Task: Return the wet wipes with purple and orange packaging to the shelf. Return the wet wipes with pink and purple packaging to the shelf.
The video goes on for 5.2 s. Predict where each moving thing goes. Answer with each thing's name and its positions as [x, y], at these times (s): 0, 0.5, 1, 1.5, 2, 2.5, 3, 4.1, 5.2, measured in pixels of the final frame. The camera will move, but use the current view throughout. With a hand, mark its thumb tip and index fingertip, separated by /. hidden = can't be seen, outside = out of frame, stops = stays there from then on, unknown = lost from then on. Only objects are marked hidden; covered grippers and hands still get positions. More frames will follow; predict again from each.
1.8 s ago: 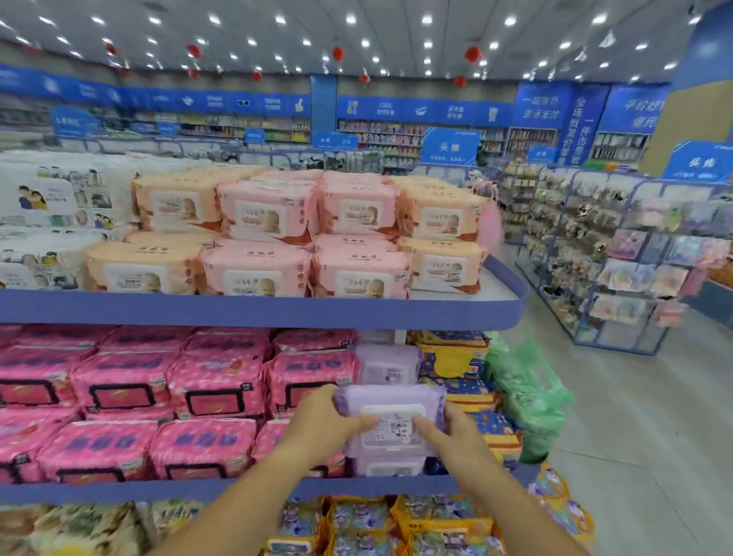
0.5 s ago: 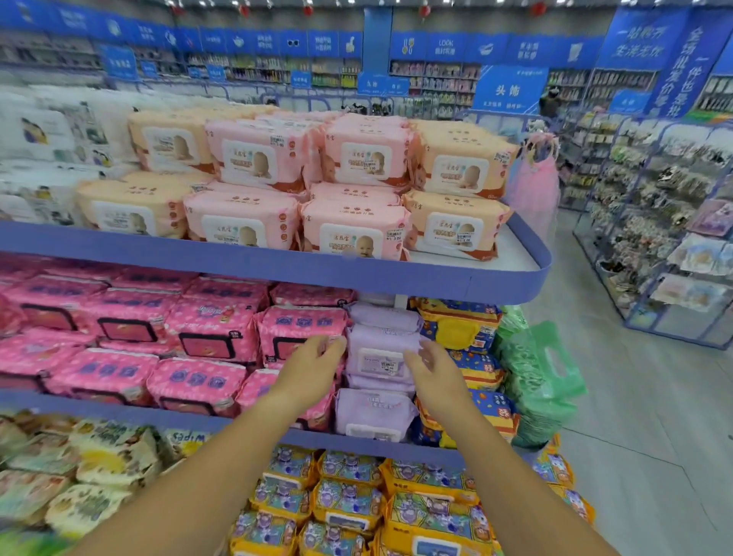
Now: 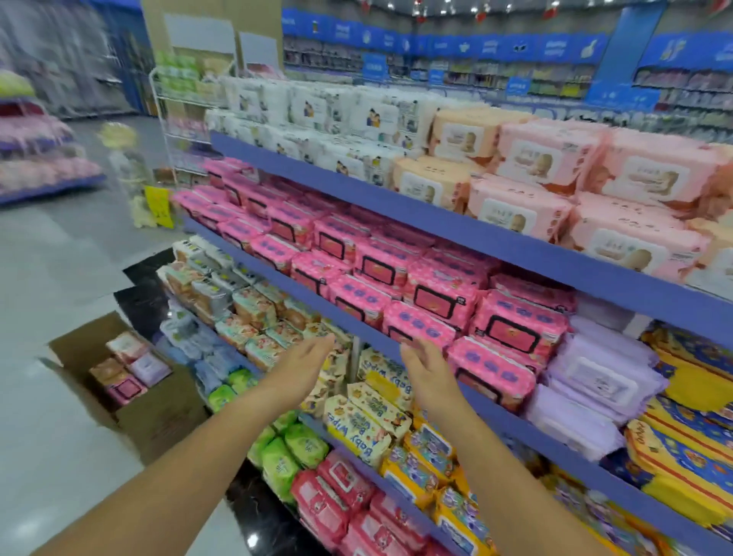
purple wet wipes pack: [149, 368] [149, 368] [149, 368] [149, 368] [149, 368] [153, 366] [150, 369] [100, 227] [259, 330]
pale pink baby wipes pack: [127, 346] [127, 346] [127, 346] [127, 346] [127, 346] [129, 343] [125, 343] [80, 196] [270, 251]
left hand: [333, 331]/[333, 331] outside/[25, 338] outside/[8, 295] [64, 276]/[62, 281] [108, 329]/[108, 336] [130, 341]/[128, 344] [128, 341]/[130, 349] [77, 195]/[97, 208] [251, 248]/[296, 275]
right hand: [404, 341]/[415, 331] [110, 325]/[133, 324] [79, 294]/[82, 300] [112, 307]/[123, 315] [133, 356]/[132, 361] [148, 359]/[151, 366] [144, 363]/[153, 368] [78, 222]/[116, 235] [231, 334]/[285, 353]

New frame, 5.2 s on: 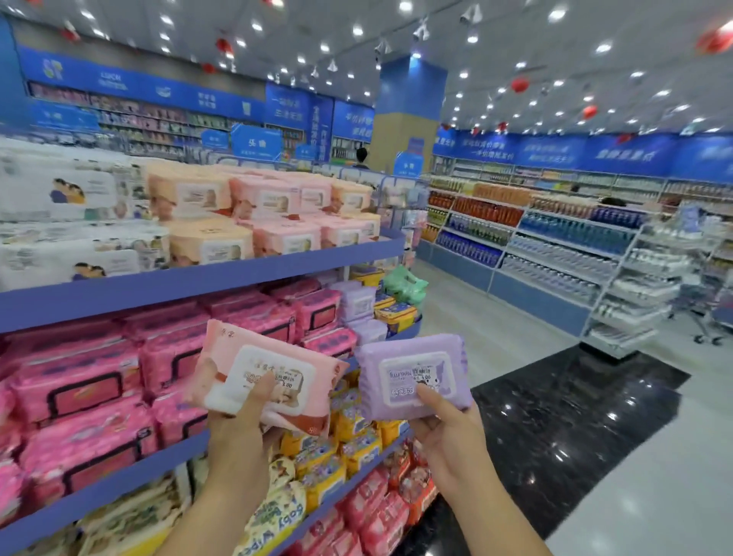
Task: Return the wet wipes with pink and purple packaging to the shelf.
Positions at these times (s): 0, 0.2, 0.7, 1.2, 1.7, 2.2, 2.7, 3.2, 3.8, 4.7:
purple wet wipes pack: [413, 376] [433, 330] [396, 304] [371, 309] [385, 297] [388, 296] [388, 296] [388, 296] [388, 296] hidden
pale pink baby wipes pack: [268, 376] [316, 324] [344, 291] [360, 280] [364, 277] [382, 218] [344, 184] [337, 197] [359, 196] hidden
left hand: [277, 381]/[271, 386] [322, 325]/[319, 331] [347, 292]/[330, 287] [364, 279]/[340, 282] [366, 278]/[345, 278] [371, 216]/[355, 219] [345, 188]/[316, 180] [327, 199]/[313, 192] [356, 234]/[328, 231] outside
right hand: [417, 394]/[427, 369] [435, 341]/[441, 328] [397, 311]/[401, 306] [374, 310]/[380, 315] [378, 288]/[380, 283] [385, 221]/[381, 215] [348, 188]/[348, 181] [338, 202]/[341, 190] [373, 227]/[365, 232] outside

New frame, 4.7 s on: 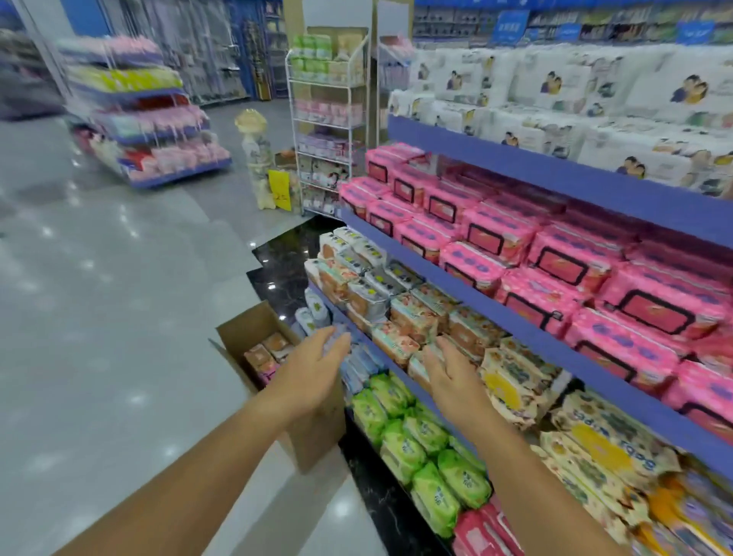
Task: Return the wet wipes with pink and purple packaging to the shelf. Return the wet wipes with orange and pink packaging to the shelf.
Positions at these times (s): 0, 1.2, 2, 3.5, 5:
orange bear-print wipes pack: [258, 357] [258, 357] [260, 357] [256, 218] [383, 313]
hot pink wipes pack with black-rimmed lid: [269, 371] [269, 371] [279, 382] [284, 248] [421, 364]
left hand: [342, 327]/[333, 319] [254, 319]/[249, 329] [263, 352]/[261, 355] [248, 214]/[260, 218] [378, 312]/[376, 300]
right hand: [413, 339]/[425, 328] [271, 351]/[278, 359] [282, 374]/[278, 382] [277, 241]/[292, 250] [422, 352]/[423, 364]

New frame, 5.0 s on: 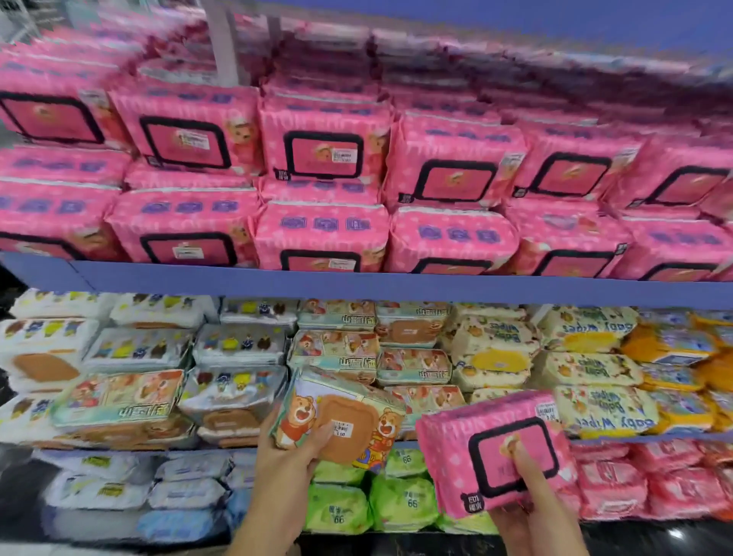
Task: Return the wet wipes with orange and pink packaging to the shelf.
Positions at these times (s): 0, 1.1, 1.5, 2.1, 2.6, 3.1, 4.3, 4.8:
orange bear-print wipes pack: [341, 418] [331, 398] [332, 386] stops
hot pink wipes pack with black-rimmed lid: [496, 452] [459, 417] [523, 432] outside outside [413, 108] [23, 127] [19, 131]
left hand: [333, 424]/[289, 399] [352, 428]/[357, 382] [481, 370]/[469, 351] outside outside outside/[282, 34] outside [95, 402]/[55, 363]
right hand: [497, 437]/[487, 445] [473, 417]/[465, 409] [544, 433]/[541, 426] outside outside outside/[474, 72] [52, 136]/[88, 90] [215, 363]/[230, 310]

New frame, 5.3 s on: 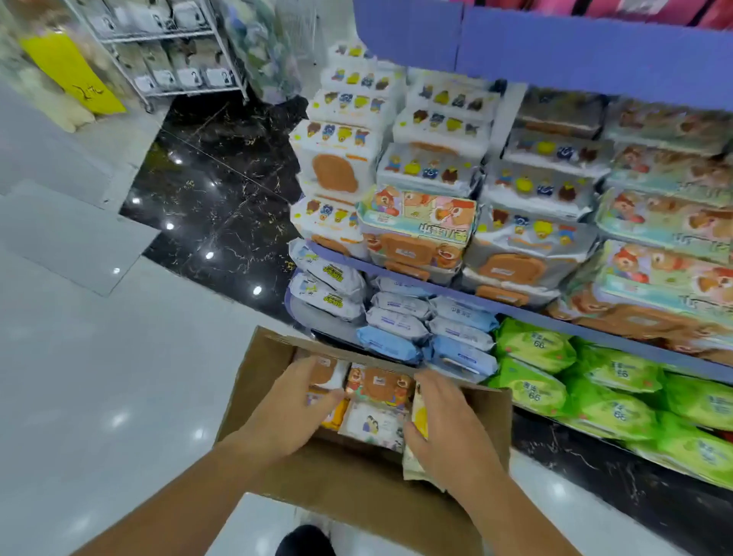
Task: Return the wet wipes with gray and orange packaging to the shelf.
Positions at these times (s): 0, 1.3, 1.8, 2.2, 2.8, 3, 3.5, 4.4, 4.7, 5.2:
gray wipes pack with orange lid: [325, 371] [315, 389] [318, 401] [304, 397] [285, 336] [431, 278] outside [657, 220] [652, 233] [566, 249]
orange bear-print wipes pack: [379, 385] [376, 394] [374, 413] [372, 414] [536, 425] outside outside outside stops
left hand: [343, 386]/[338, 357] [307, 407]/[316, 368] [307, 416]/[313, 374] [299, 415]/[301, 380] [262, 370]/[284, 294] [411, 335]/[411, 192] outside [641, 261]/[624, 181] [610, 286]/[590, 205] [537, 291]/[533, 207]
right hand: [400, 406]/[413, 360] [373, 404]/[393, 377] [372, 426]/[384, 392] [363, 432]/[380, 405] [547, 530]/[543, 443] unknown

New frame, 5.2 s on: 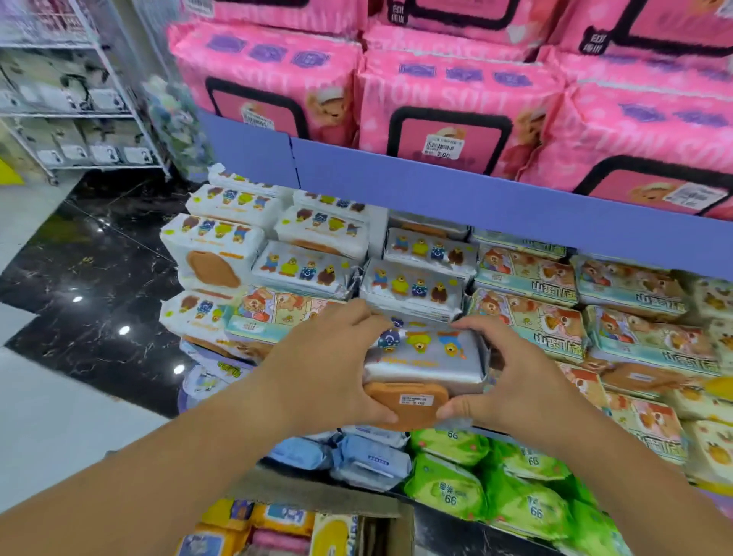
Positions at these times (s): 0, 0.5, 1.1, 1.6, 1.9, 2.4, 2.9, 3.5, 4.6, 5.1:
gray wipes pack with orange lid: [421, 370] [257, 383] [73, 307] [96, 348] [73, 375] [21, 333] [109, 275] [118, 277] [144, 281] [144, 277]
orange bear-print wipes pack: [278, 318] [278, 318] [278, 318] [278, 318] [278, 318] [278, 318] [278, 318] [269, 326] [225, 365] [14, 303]
left hand: [397, 420]/[394, 319] [259, 421]/[281, 316] [98, 321]/[112, 273] [112, 354]/[131, 299] [90, 392]/[110, 317] [62, 362]/[83, 293] [134, 305]/[140, 246] [191, 332]/[212, 275] [217, 403]/[252, 332] [20, 340]/[67, 269]
right hand: [434, 422]/[446, 333] [295, 408]/[321, 320] [154, 330]/[190, 275] [179, 347]/[218, 295] [159, 382]/[204, 308] [112, 367]/[160, 304] [184, 308]/[210, 251] [286, 356]/[313, 306] [252, 387]/[280, 314] [162, 314]/[194, 269]

